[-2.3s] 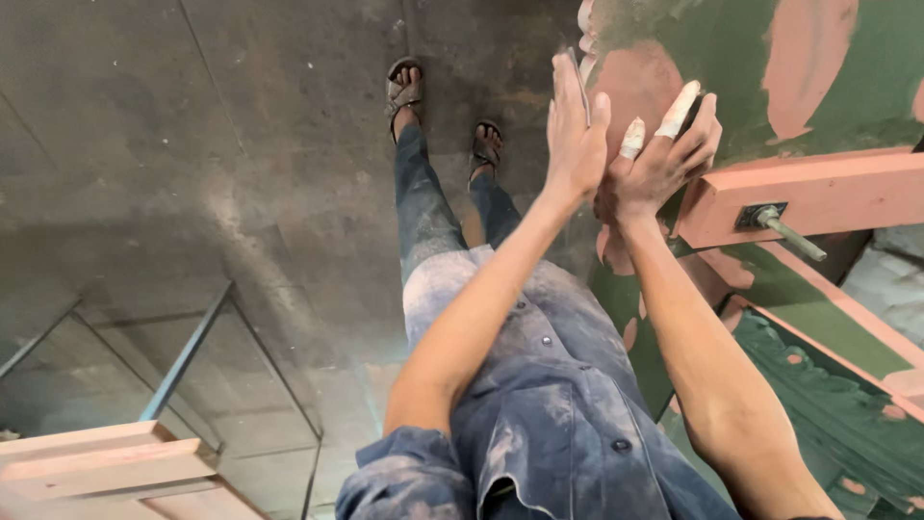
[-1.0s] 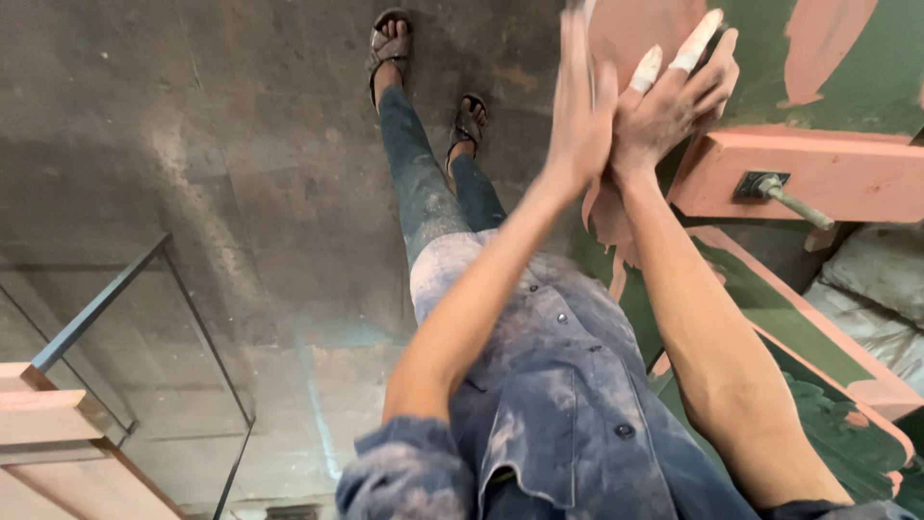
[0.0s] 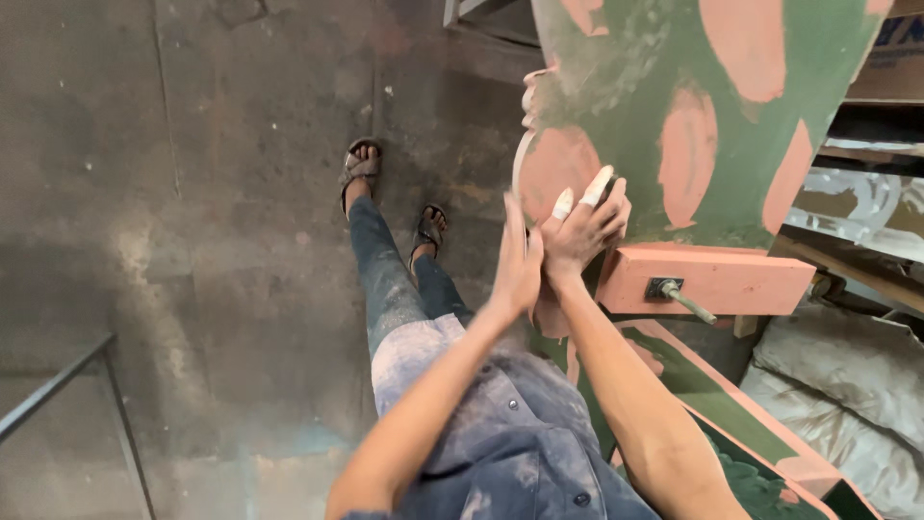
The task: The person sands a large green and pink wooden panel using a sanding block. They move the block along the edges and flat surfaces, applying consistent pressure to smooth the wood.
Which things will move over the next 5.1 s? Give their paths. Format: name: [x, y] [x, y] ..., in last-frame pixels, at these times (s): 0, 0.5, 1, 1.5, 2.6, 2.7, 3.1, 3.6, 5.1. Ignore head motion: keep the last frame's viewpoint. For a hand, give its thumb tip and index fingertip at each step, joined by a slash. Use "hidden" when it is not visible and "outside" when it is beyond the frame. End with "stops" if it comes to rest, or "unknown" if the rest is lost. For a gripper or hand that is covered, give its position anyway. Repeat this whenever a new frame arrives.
small folded piece of sandpaper: [520, 217] [502, 270] [535, 229] [531, 227] [499, 248] [517, 215] [507, 192] [495, 201] [498, 231]
left hand: [537, 227]/[509, 191] [514, 300]/[494, 265] [551, 235]/[521, 198] [543, 224]/[520, 188] [513, 256]/[496, 228] [526, 224]/[509, 203] [510, 200]/[507, 191] [500, 198]/[516, 195] [497, 204]/[488, 196]
right hand: [567, 192]/[608, 171] [577, 192]/[618, 170] [584, 190]/[625, 167] [580, 193]/[622, 170] [568, 186]/[612, 166] [569, 184]/[612, 163] [560, 180]/[606, 160] [544, 184]/[592, 162] [542, 186]/[590, 167]

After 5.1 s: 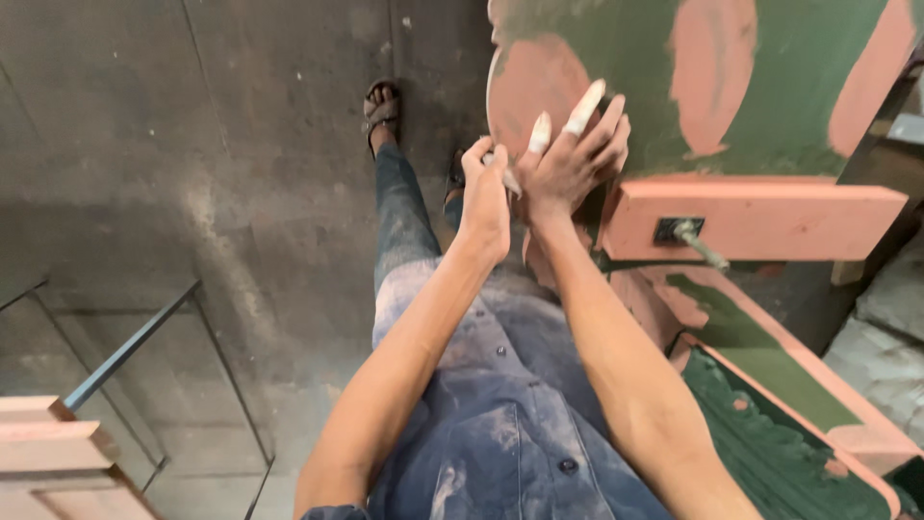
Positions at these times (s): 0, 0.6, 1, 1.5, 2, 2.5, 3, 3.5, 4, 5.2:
small folded piece of sandpaper: [504, 172] [495, 173] [496, 156] [499, 169] [507, 169] [489, 164] [513, 173] [494, 180] [524, 179] [511, 183]
left hand: [498, 143]/[493, 134] [477, 138]/[516, 124] [475, 139]/[512, 126] [477, 124]/[512, 109] [495, 131]/[517, 124] [483, 192]/[484, 171] [513, 195]/[513, 183] [465, 204]/[488, 182] [519, 198]/[523, 179] [531, 206]/[532, 165]

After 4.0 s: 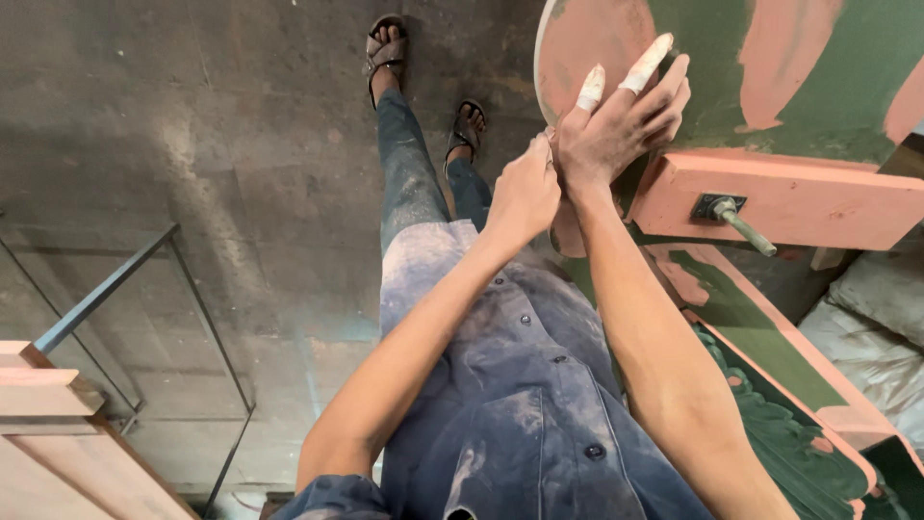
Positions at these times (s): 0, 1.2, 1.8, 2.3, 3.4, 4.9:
small folded piece of sandpaper: [549, 139] [535, 143] [527, 153] [526, 142] [529, 159] [519, 159]
left hand: [542, 160]/[546, 139] [555, 169]/[558, 124] [508, 116]/[546, 118] [519, 114]/[550, 113] [520, 111]/[555, 111] [502, 105]/[553, 117]
right hand: [599, 73]/[664, 44] [581, 70]/[655, 46] [576, 65]/[645, 40] [573, 103]/[626, 64] [573, 97]/[627, 59] [566, 96]/[622, 61]

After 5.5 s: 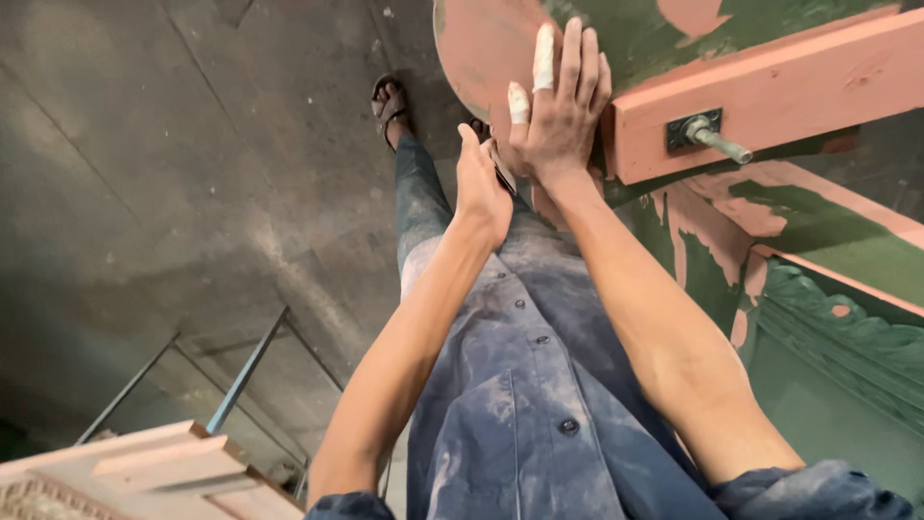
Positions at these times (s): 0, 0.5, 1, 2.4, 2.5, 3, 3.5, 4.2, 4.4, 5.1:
small folded piece of sandpaper: [500, 168] [506, 176] [522, 179] [539, 151] [543, 159] [533, 114] [537, 128] [467, 163] [505, 140] [521, 120]
left hand: [456, 127]/[513, 117] [467, 144]/[513, 124] [505, 164]/[514, 143] [506, 142]/[544, 113] [511, 135]/[537, 100] [521, 132]/[553, 102] [583, 111]/[527, 114] [475, 180]/[469, 153] [524, 145]/[504, 109] [526, 143]/[534, 129]
right hand: [516, 84]/[551, 29] [518, 82]/[553, 28] [523, 81]/[559, 26] [545, 65]/[579, 8] [553, 80]/[582, 22] [580, 124]/[601, 76] [540, 141]/[593, 80] [584, 122]/[604, 73] [589, 120]/[609, 69] [565, 128]/[585, 80]

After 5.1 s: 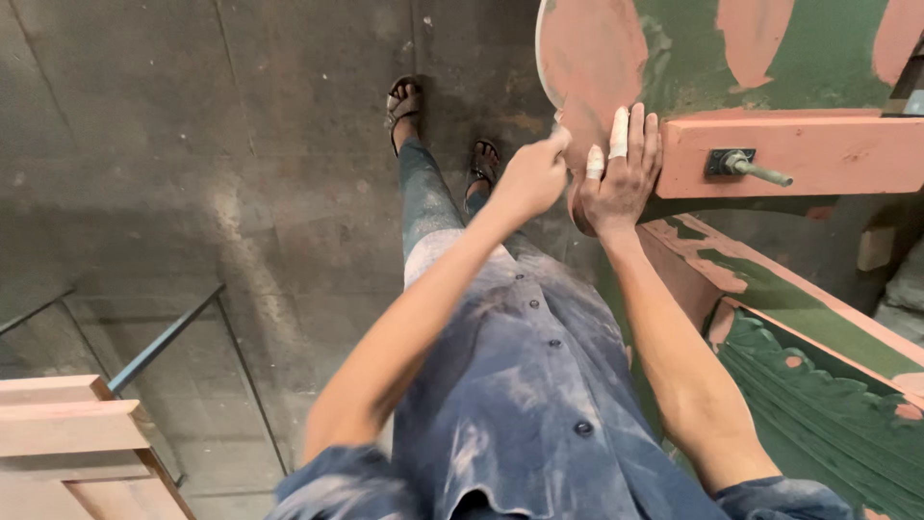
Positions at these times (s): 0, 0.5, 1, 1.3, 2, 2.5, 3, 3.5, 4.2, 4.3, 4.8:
small folded piece of sandpaper: [559, 133] [547, 119] [520, 127] [518, 183] [554, 207] [532, 177] [535, 180] [492, 191] [544, 183] [543, 186] [543, 197]
left hand: [560, 154]/[566, 146] [557, 122]/[548, 102] [536, 148]/[520, 129] [519, 201]/[521, 181] [540, 218]/[558, 189] [524, 160]/[542, 149] [527, 164]/[542, 145] [507, 202]/[503, 184] [549, 160]/[563, 168] [540, 166]/[544, 164] [561, 197]/[535, 182]
right hand: [595, 151]/[623, 113] [589, 148]/[614, 110] [588, 148]/[612, 109] [591, 150]/[608, 112] [590, 151]/[602, 114] [586, 156]/[605, 117] [582, 156]/[604, 118] [586, 157]/[607, 118] [585, 153]/[603, 116] stops

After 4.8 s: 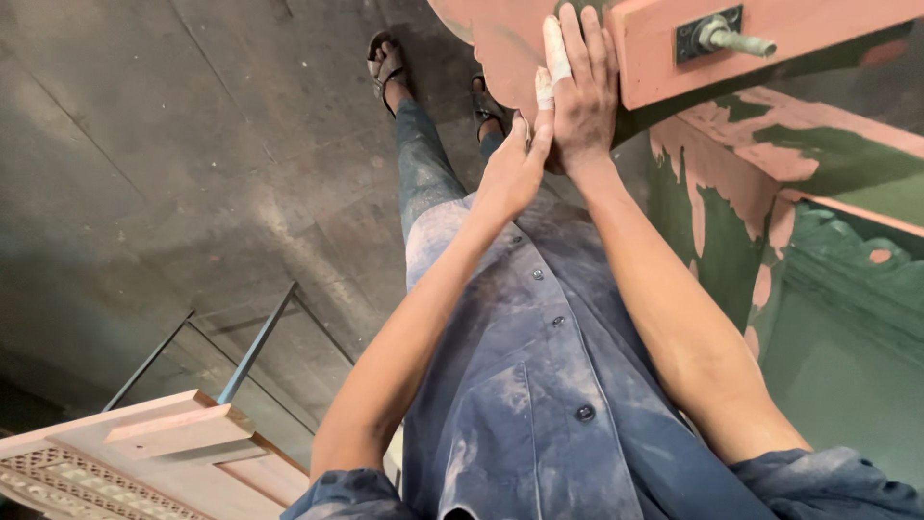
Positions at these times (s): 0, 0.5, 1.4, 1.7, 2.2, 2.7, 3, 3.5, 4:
small folded piece of sandpaper: [527, 133] [529, 137] [528, 124] [524, 117] [528, 169] [541, 185] [543, 189] [541, 187] [547, 182]
left hand: [543, 128]/[518, 116] [535, 142]/[531, 107] [545, 127]/[538, 114] [535, 113]/[535, 110] [515, 124]/[537, 113] [523, 128]/[543, 115] [525, 143]/[539, 124] [514, 146]/[545, 129] [508, 161]/[545, 136]
right hand: [546, 69]/[555, 22] [566, 71]/[562, 24] [552, 67]/[558, 19] [547, 69]/[557, 21] [543, 73]/[555, 25] [541, 74]/[554, 28] stops

